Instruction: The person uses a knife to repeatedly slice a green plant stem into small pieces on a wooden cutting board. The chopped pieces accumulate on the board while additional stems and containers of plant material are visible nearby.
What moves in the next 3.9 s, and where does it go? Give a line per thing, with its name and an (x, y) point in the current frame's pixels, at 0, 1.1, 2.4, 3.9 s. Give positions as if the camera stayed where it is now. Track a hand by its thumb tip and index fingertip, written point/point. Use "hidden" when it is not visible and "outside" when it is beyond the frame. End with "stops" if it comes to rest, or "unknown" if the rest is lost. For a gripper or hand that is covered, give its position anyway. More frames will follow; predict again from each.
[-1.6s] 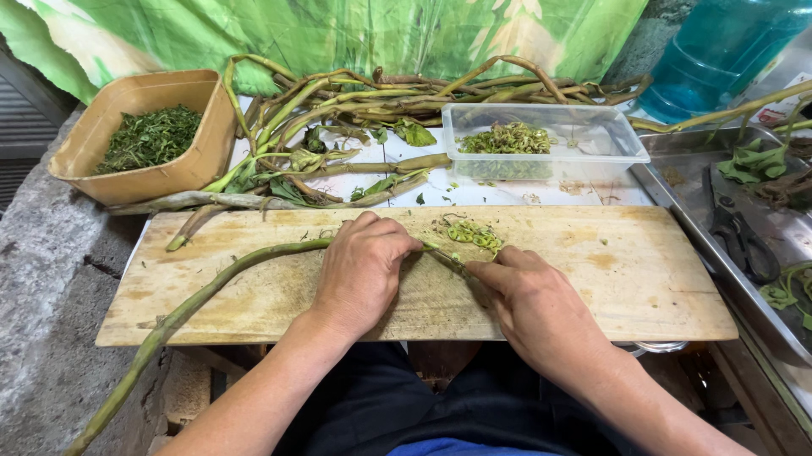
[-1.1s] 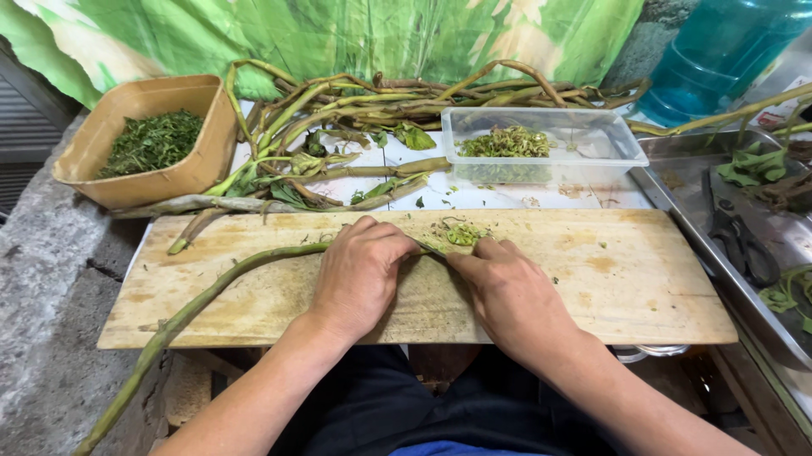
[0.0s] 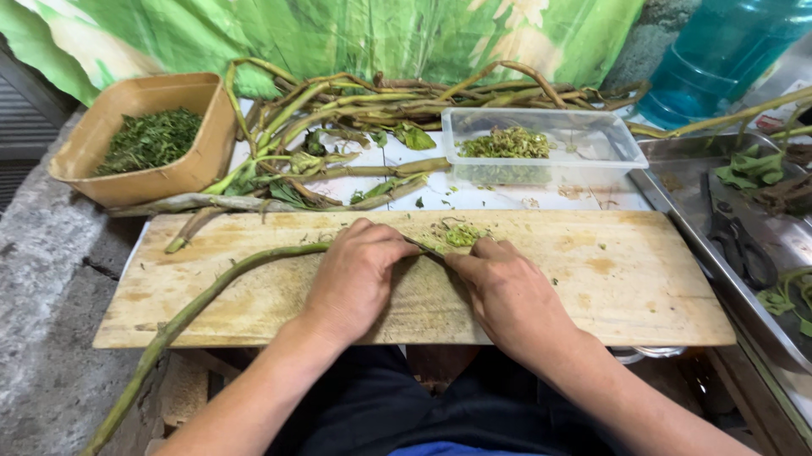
small dark-bladed knife: (439, 256) (439, 252) (436, 254) (458, 260)
right hand: (463, 278)/(449, 260) (463, 273)/(450, 254) (459, 274)/(445, 254) (481, 282)/(473, 264)

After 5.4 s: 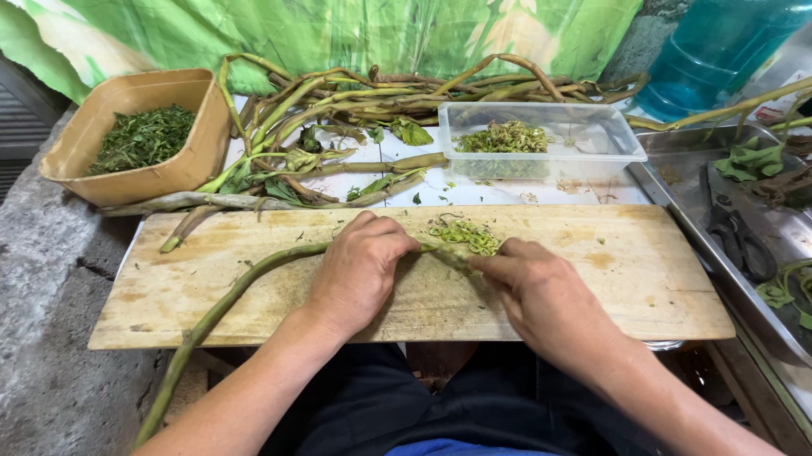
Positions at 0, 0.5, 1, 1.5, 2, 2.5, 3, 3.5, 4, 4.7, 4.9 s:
long green plant stem: (246, 279) (250, 278) (256, 275) (255, 276) (256, 273) (261, 270) (259, 272) (262, 272) (265, 278) stops
small dark-bladed knife: (459, 262) (446, 258) (469, 253) (454, 265) (441, 251) (454, 266) (437, 255) (469, 261) (461, 269) (468, 257) (457, 268)
right hand: (490, 282)/(472, 261) (465, 281)/(457, 263) (498, 274)/(485, 257) (484, 287)/(469, 266) (465, 272)/(455, 256) (476, 288)/(467, 267) (459, 277)/(447, 258) (493, 283)/(487, 268) (485, 293)/(474, 267) (493, 279)/(485, 263) (487, 290)/(474, 270)

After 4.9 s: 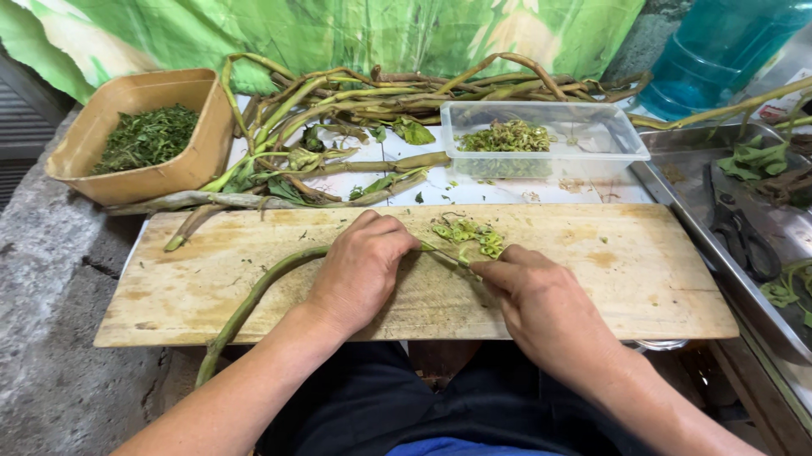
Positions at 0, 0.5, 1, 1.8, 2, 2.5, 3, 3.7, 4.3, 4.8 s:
small dark-bladed knife: (459, 266) (446, 258) (470, 254) (435, 250) (444, 252) (456, 260) (440, 247) (456, 262) (440, 251) (454, 263)
right hand: (490, 287)/(477, 268) (464, 276)/(458, 262) (495, 275)/(485, 260) (455, 267)/(446, 253) (469, 273)/(458, 258) (484, 284)/(471, 262) (458, 267)/(448, 252) (481, 283)/(470, 264) (460, 270)/(452, 254) (485, 280)/(468, 261)

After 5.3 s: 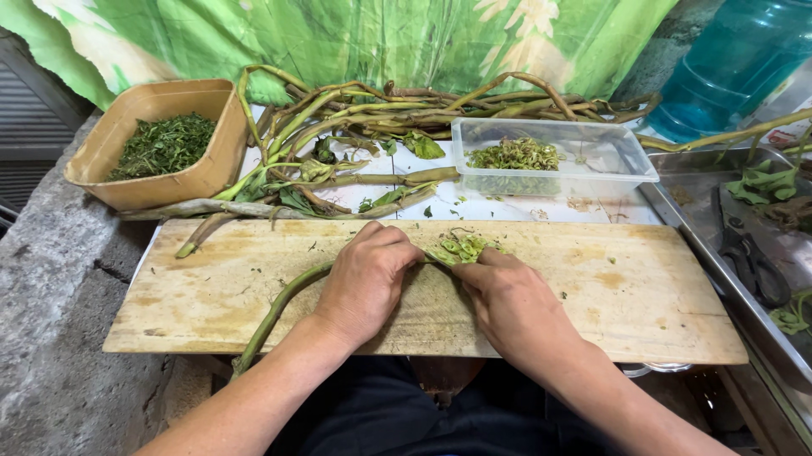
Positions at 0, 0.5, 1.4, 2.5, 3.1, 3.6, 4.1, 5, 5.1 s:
small dark-bladed knife: (445, 267) (473, 277) (450, 270) (442, 266) (463, 280) (476, 281) (449, 274) stops
left hand: (412, 262)/(419, 259) (402, 258)/(416, 259) (397, 259)/(412, 257) (404, 256)/(415, 256) (399, 260)/(415, 260) stops
right hand: (465, 286)/(456, 271) (503, 297)/(488, 278) (472, 289)/(463, 277) (464, 283)/(453, 267) (488, 297)/(473, 278) (506, 297)/(490, 282) (472, 294)/(462, 278) (479, 301)/(468, 280) (477, 299)/(465, 278)

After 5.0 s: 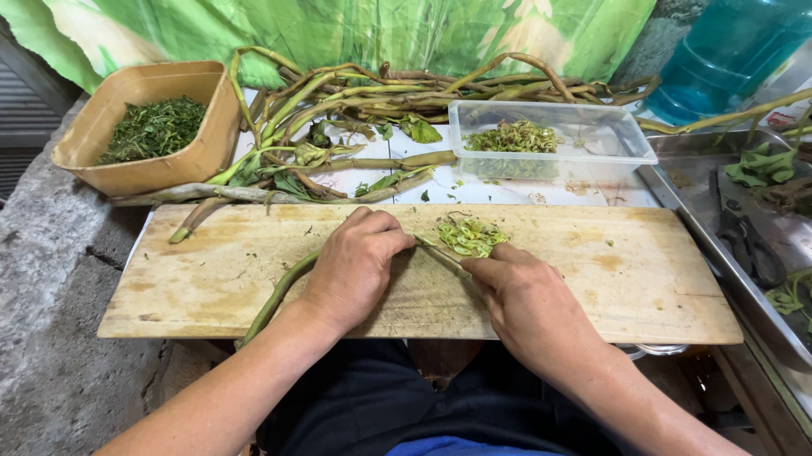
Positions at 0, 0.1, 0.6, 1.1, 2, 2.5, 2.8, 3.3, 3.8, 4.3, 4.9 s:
long green plant stem: (280, 289) (280, 289) (282, 286) (286, 289) (287, 289) (289, 287) (288, 287) (293, 286) stops
small dark-bladed knife: (452, 262) (450, 259) (457, 259) (455, 263) (469, 257) (453, 263) (431, 248) (465, 257) (450, 260) (449, 252) (451, 260)
right hand: (476, 284)/(465, 263) (474, 282)/(462, 261) (480, 282)/(471, 266) (484, 284)/(469, 265) (499, 278)/(481, 257) (480, 285)/(465, 265) (450, 263)/(440, 252) (487, 277)/(481, 264) (472, 282)/(463, 264) (470, 273)/(462, 260) (473, 284)/(465, 266)

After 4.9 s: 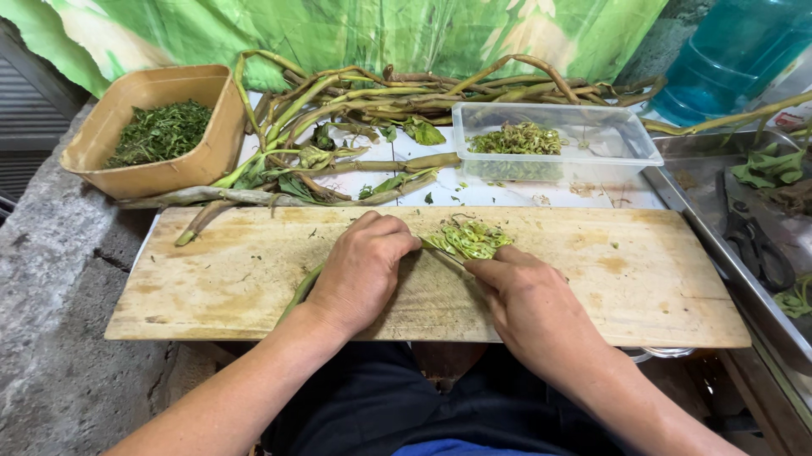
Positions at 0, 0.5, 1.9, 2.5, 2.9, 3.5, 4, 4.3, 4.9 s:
long green plant stem: (302, 289) (303, 287) (320, 277) (319, 278) (427, 240) (434, 239) hidden hidden hidden
small dark-bladed knife: (455, 262) (442, 250) (474, 253) (449, 245) (462, 252) (462, 249) (471, 261) (448, 246) (464, 259)
right hand: (477, 286)/(469, 267) (464, 269)/(456, 257) (502, 273)/(486, 254) (472, 265)/(460, 251) (487, 269)/(474, 255) (497, 280)/(474, 250) (505, 297)/(479, 257) (476, 272)/(460, 250) (500, 291)/(477, 261)

